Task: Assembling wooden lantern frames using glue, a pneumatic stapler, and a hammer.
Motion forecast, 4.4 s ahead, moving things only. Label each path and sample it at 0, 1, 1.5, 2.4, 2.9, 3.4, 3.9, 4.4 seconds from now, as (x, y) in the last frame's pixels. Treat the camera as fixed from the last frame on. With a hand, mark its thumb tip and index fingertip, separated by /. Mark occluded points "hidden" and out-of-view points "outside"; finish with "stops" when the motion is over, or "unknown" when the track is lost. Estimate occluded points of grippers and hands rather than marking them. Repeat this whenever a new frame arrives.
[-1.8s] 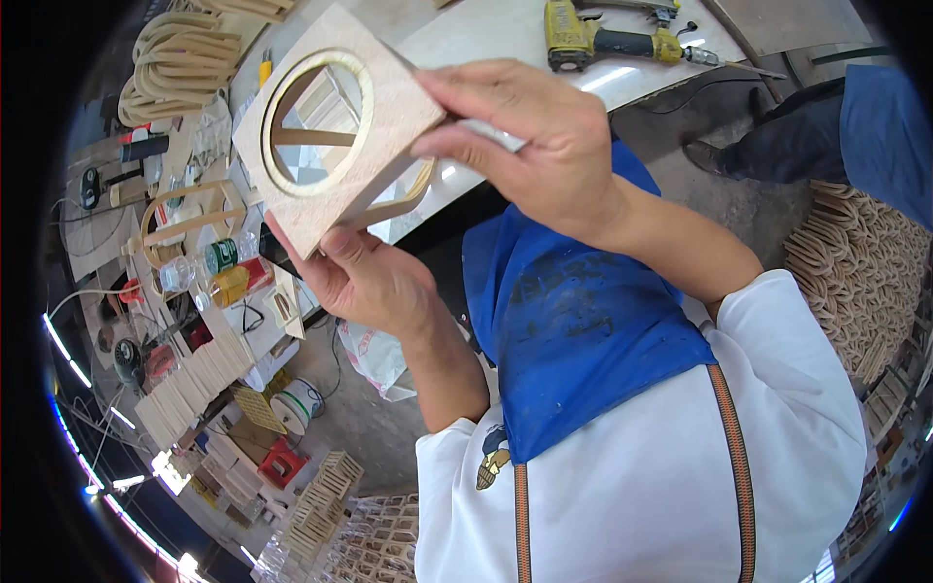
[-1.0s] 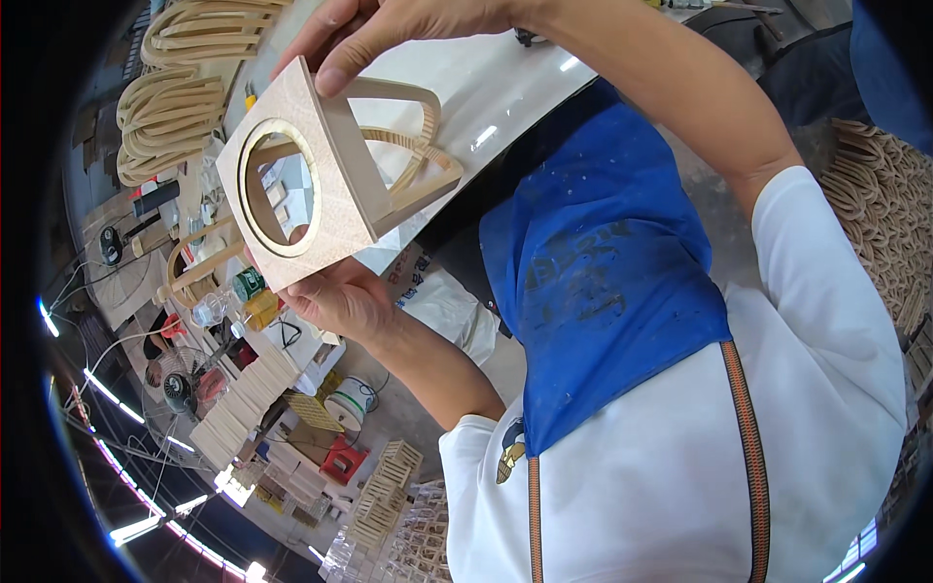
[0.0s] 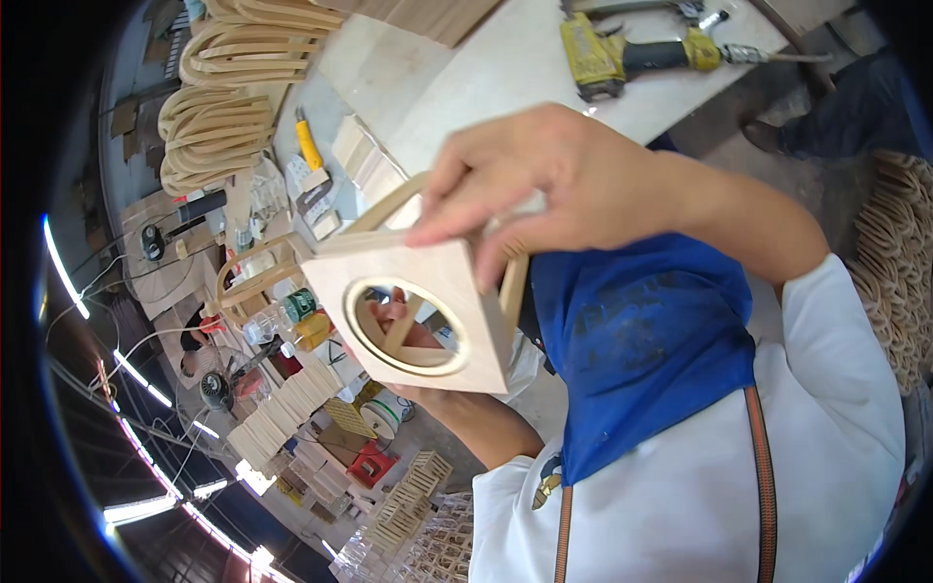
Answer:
wooden lantern frame with round-holed panel: (415, 291) (437, 295) (436, 290) (424, 281) (405, 214) (406, 215) (404, 206) (398, 213)
left hand: (364, 356)/(345, 311) (408, 348)/(394, 333) (402, 371)/(387, 336) (361, 327)/(344, 287) (336, 294)/(317, 230) (322, 281)/(307, 230) (326, 284)/(312, 232) (333, 280)/(312, 233)
right hand: (484, 275)/(428, 247) (532, 296)/(470, 252) (531, 298)/(474, 256) (518, 260)/(457, 211) (458, 135)/(419, 104) (440, 116)/(394, 82) (443, 108)/(419, 93) (535, 83)/(497, 45)

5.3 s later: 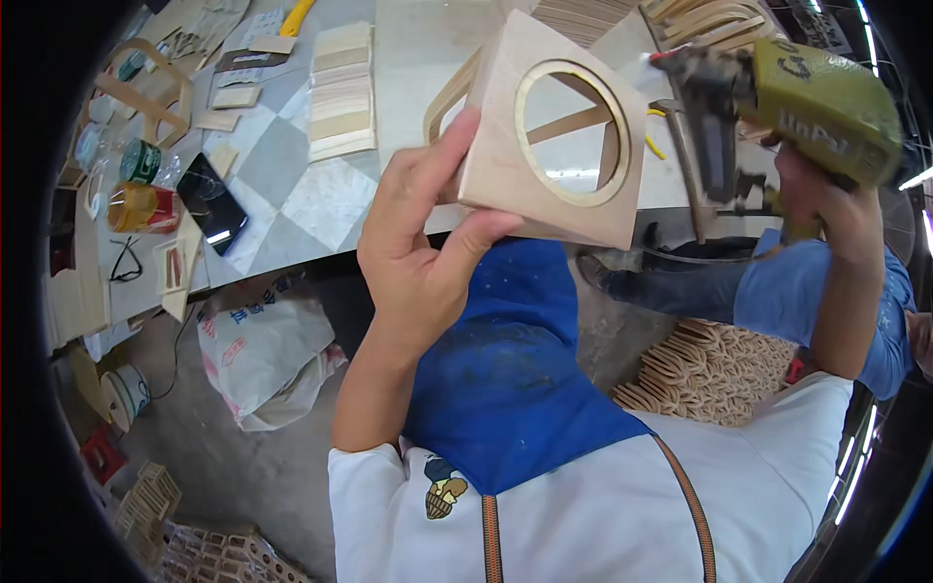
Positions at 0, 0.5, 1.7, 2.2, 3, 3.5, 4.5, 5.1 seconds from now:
wooden lantern frame with round-holed panel: (536, 134) (513, 139) (507, 140) (501, 129) (492, 119) (484, 119) (497, 119) (495, 96)
yellow pneumatic stapler: (795, 117) (734, 179) (713, 190) (742, 170) (694, 161) (691, 163) (701, 166) (674, 146)
left hand: (513, 223)/(463, 122) (531, 237)/(503, 136) (522, 238)/(489, 139) (433, 141)/(411, 68) (536, 188)/(460, 113) (538, 194)/(465, 118) (490, 189)/(416, 113) (542, 161)/(452, 83)
right hand: (774, 169)/(763, 134) (748, 247)/(725, 155) (698, 290)/(656, 188) (730, 239)/(699, 163) (673, 214)/(650, 155) (676, 227)/(652, 161) (692, 232)/(678, 175) (681, 199)/(666, 173)

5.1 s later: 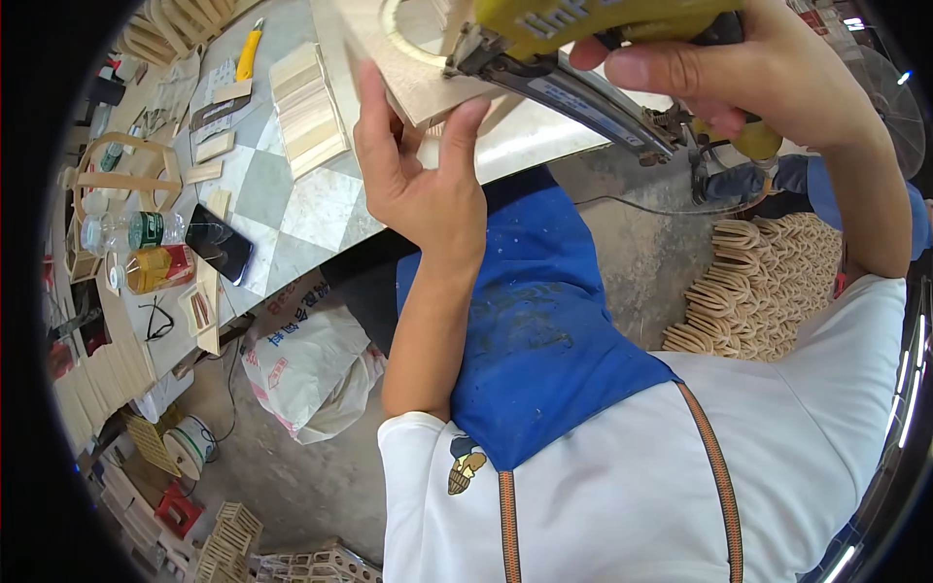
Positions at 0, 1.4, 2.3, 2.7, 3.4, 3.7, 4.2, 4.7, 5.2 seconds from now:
wooden lantern frame with round-holed panel: (415, 58) (420, 69) (420, 64) (407, 60) (428, 103) (426, 107) (430, 117) (434, 120) (440, 114)
yellow pneumatic stapler: (605, 44) (609, 57) (646, 57) (591, 58) (565, 67) (573, 63) (580, 58) (565, 57) (588, 63)
left hand: (486, 103)/(372, 62) (493, 121)/(390, 68) (368, 86)/(297, 62) (474, 97)/(371, 53) (458, 111)/(359, 63) (463, 116)/(364, 66) (466, 122)/(382, 67) (462, 118)/(373, 63) (479, 130)/(393, 71)
right hand: (622, 92)/(612, 76) (622, 103)/(597, 79) (641, 88)/(630, 80) (580, 65)/(602, 81) (611, 90)/(631, 100) (598, 95)/(620, 101) (620, 90)/(634, 94) (661, 58)/(666, 64) (552, 83)/(577, 78)

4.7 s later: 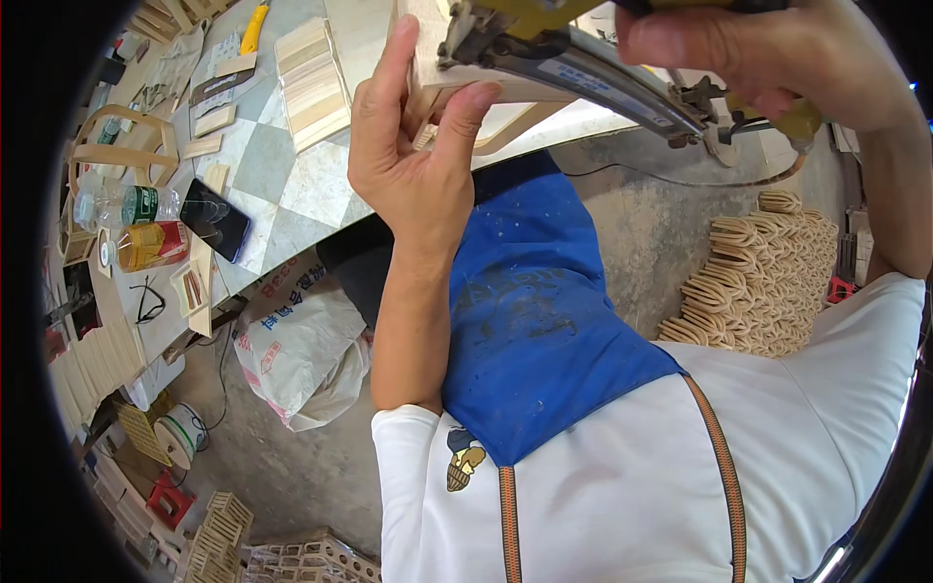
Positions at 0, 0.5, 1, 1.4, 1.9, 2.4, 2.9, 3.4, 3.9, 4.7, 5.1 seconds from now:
wooden lantern frame with round-holed panel: (459, 85) (465, 80) (485, 76) (489, 154) (460, 127) (453, 116) (456, 113) (451, 110) (454, 114) (457, 124) (461, 129)
yellow pneumatic stapler: (598, 32) (630, 35) (615, 34) (687, 52) (607, 23) (578, 40) (589, 43) (551, 32) (562, 44) (567, 28) (583, 52)
left hand: (487, 86)/(400, 23) (503, 100)/(419, 34) (502, 90)/(428, 18) (466, 86)/(446, 55) (435, 67)/(432, 60) (440, 82)/(444, 65) (442, 83)/(446, 66) (441, 83)/(445, 64) (443, 84)/(447, 65) (450, 81)/(447, 71) (450, 82)/(449, 74)
right hand: (694, 40)/(693, 49) (598, 47)/(615, 50) (689, 31)/(688, 36) (695, 74)/(675, 47) (631, 69)/(603, 39) (597, 58)/(576, 37) (595, 60)/(581, 38) (539, 44)/(535, 33) (558, 52)/(546, 33) (578, 41)/(565, 17) (584, 73)/(579, 47)

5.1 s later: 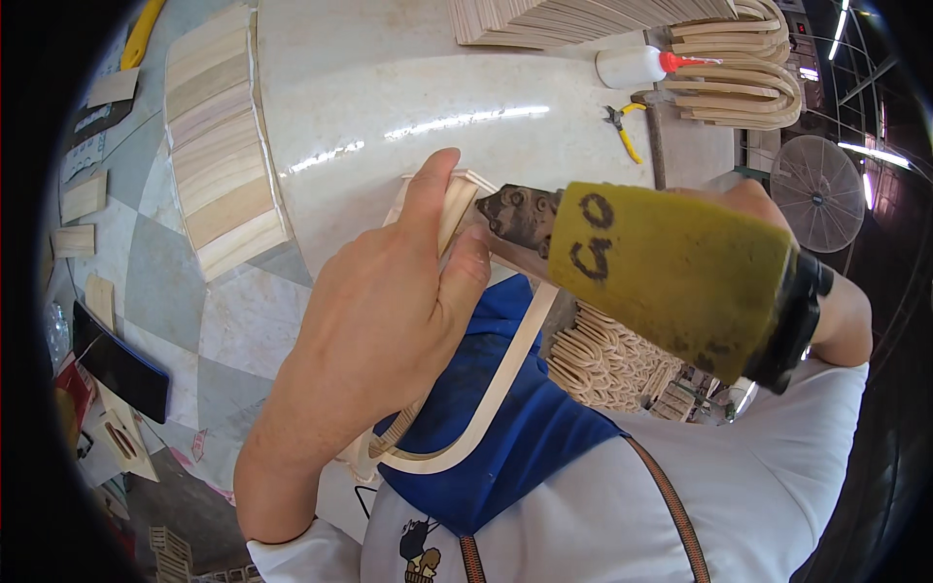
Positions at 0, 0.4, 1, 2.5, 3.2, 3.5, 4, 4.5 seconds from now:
wooden lantern frame with round-holed panel: (474, 318) (471, 315) (469, 318) (460, 320) (476, 236) (469, 251) (459, 245) (506, 254)
yellow pneumatic stapler: (663, 274) (663, 275) (666, 280) (718, 287) (712, 304) (706, 323) (700, 318) (647, 209)
left hand: (465, 238)/(443, 181) (458, 242)/(442, 181) (462, 242)/(439, 188) (454, 256)/(421, 166) (501, 282)/(557, 238) (496, 284)/(541, 243) (495, 281)/(533, 242) (513, 293)/(558, 250)
right hand: (650, 295)/(668, 278) (649, 296)/(667, 279) (644, 295)/(660, 283) (681, 331)/(703, 277) (665, 322)/(671, 298) (663, 320)/(655, 293) (666, 301)/(649, 270) (604, 192)/(609, 174)

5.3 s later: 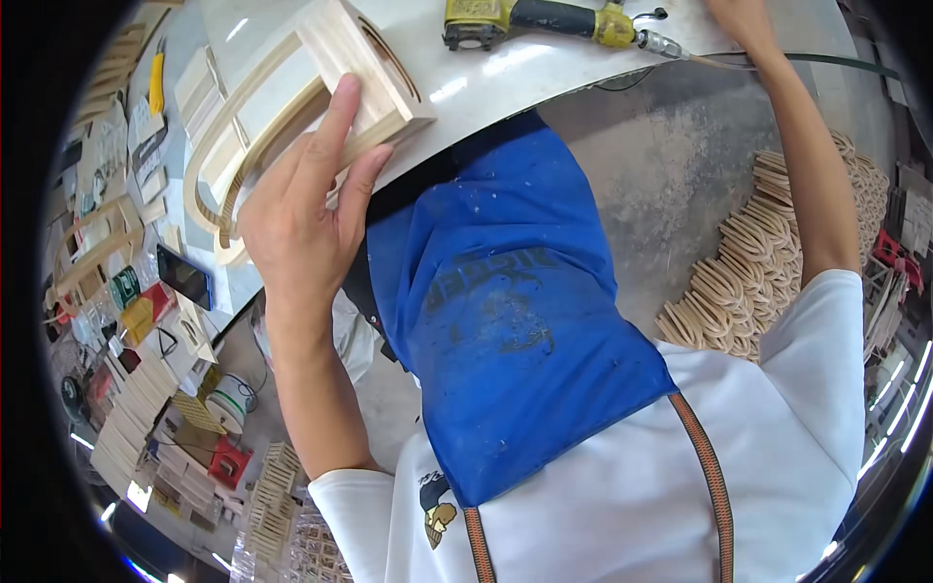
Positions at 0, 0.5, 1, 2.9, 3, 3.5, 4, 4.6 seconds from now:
wooden lantern frame with round-holed panel: (303, 117) (291, 124) (288, 131) (294, 122) (299, 124) (315, 113) (341, 115) (348, 95)
rusty metal hammer: outside (836, 21) (470, 116) (483, 116) (557, 65) (773, 40) (746, 13) (761, 46)
left hand: (376, 149)/(361, 84) (378, 148)/(364, 88) (380, 156)/(368, 111) (376, 150)/(361, 99) (380, 149)/(366, 91) (376, 149)/(370, 86) (306, 101)/(285, 41) (346, 107)/(300, 37)

